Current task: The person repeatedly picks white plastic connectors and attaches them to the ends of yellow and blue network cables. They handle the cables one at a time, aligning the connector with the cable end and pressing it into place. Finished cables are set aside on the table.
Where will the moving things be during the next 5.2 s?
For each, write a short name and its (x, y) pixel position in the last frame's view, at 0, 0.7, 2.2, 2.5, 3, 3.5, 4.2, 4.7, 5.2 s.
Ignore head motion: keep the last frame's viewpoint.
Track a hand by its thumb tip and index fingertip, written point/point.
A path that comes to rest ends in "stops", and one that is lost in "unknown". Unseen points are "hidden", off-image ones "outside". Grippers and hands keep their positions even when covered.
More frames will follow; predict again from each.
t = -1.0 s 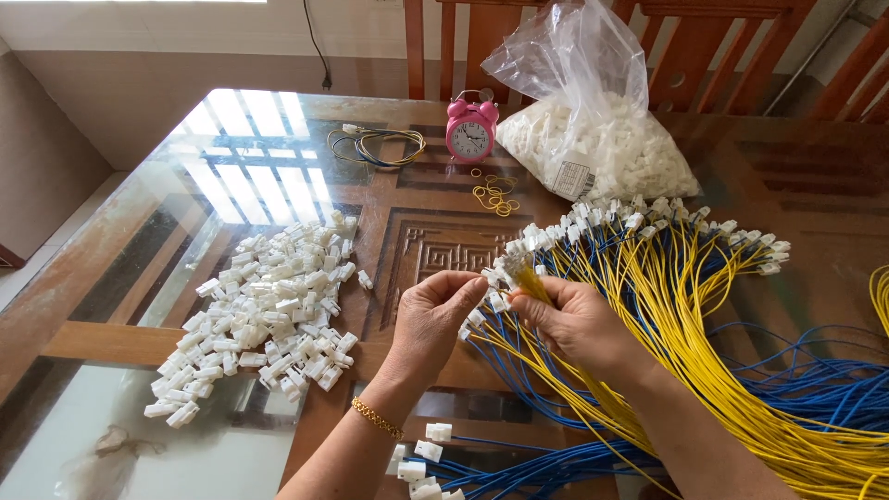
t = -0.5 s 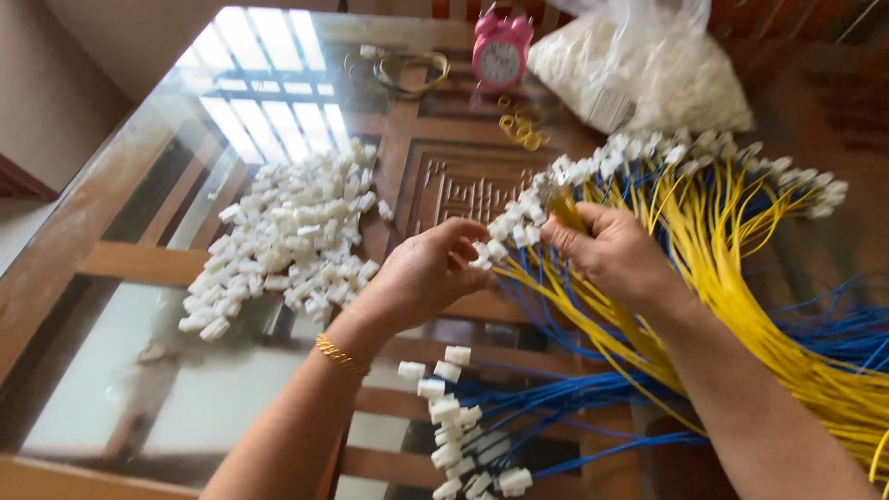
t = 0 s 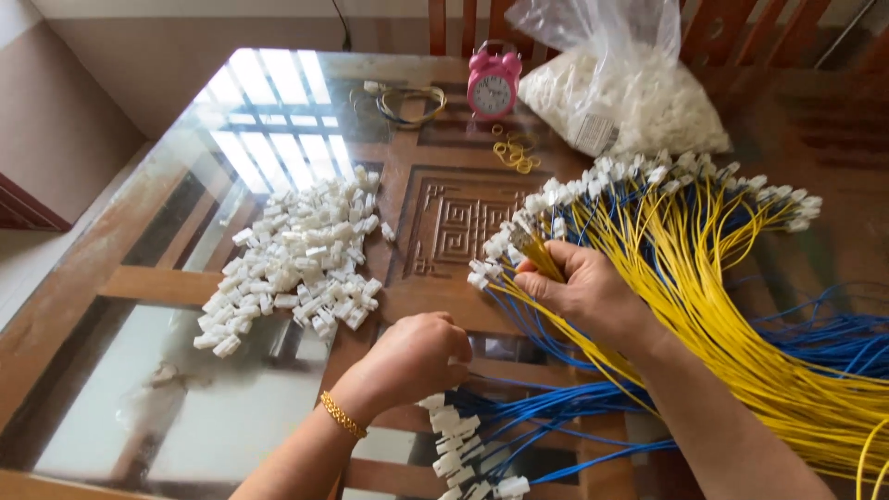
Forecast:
bunch of yellow wires with metal tips: (542, 258) (558, 253) (550, 251) (556, 244) (539, 256) (548, 248) (552, 253) stops
blue cable with white connector: (458, 365) (504, 271) (516, 267) (501, 245) (513, 256) (493, 269) (481, 301) stops
left hand: (469, 374)/(467, 363) (498, 267)/(506, 260) (509, 270)/(508, 262) (500, 249)/(494, 236) (505, 249)/(510, 249) (493, 301)/(493, 272) (465, 386)/(467, 369) (468, 436)/(465, 411) (466, 452)/(489, 445)
right hand: (515, 277)/(518, 278) (539, 280)/(545, 288) (536, 260)/(536, 278) (536, 260)/(542, 281) (523, 271)/(532, 296) (524, 259)/(540, 288) (531, 262)/(537, 283) (533, 270)/(536, 275) (537, 269)/(540, 276)

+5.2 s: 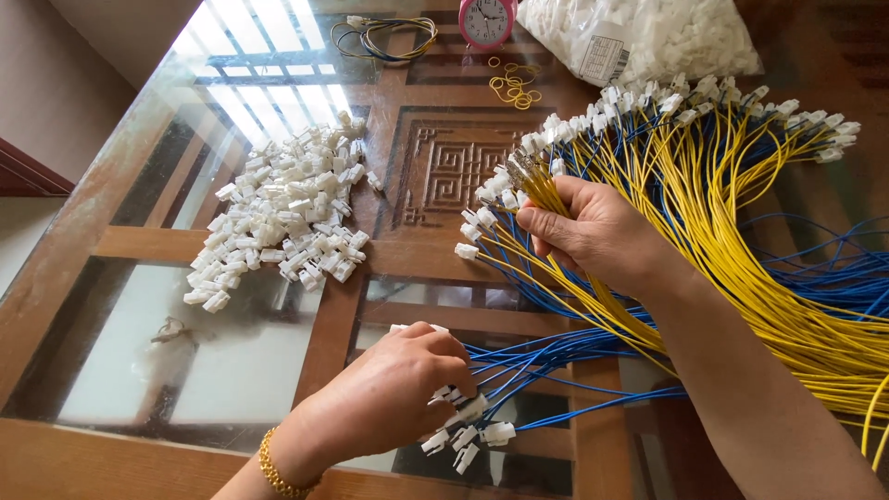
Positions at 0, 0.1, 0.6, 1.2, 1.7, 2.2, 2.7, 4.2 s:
bunch of yellow wires with metal tips: (545, 196) (544, 195) (544, 200) (533, 209) (538, 204) (535, 200) (540, 202) (530, 212)
blue cable with white connector: hidden hidden (480, 354) (484, 322) (502, 301) (480, 219) (476, 210) (502, 224)
left hand: (447, 403)/(472, 395) (452, 381)/(472, 389) (490, 347)/(482, 356) (482, 332)/(493, 325) (494, 300)/(502, 306) (466, 215)/(475, 198) (463, 207)/(472, 192) (490, 224)/(495, 212)
right hand: (521, 214)/(525, 221) (520, 216)/(525, 222) (519, 216)/(526, 227) (514, 227)/(517, 238) (517, 225)/(523, 238) (509, 215)/(515, 231) (515, 219)/(518, 228) (511, 225)/(530, 245)

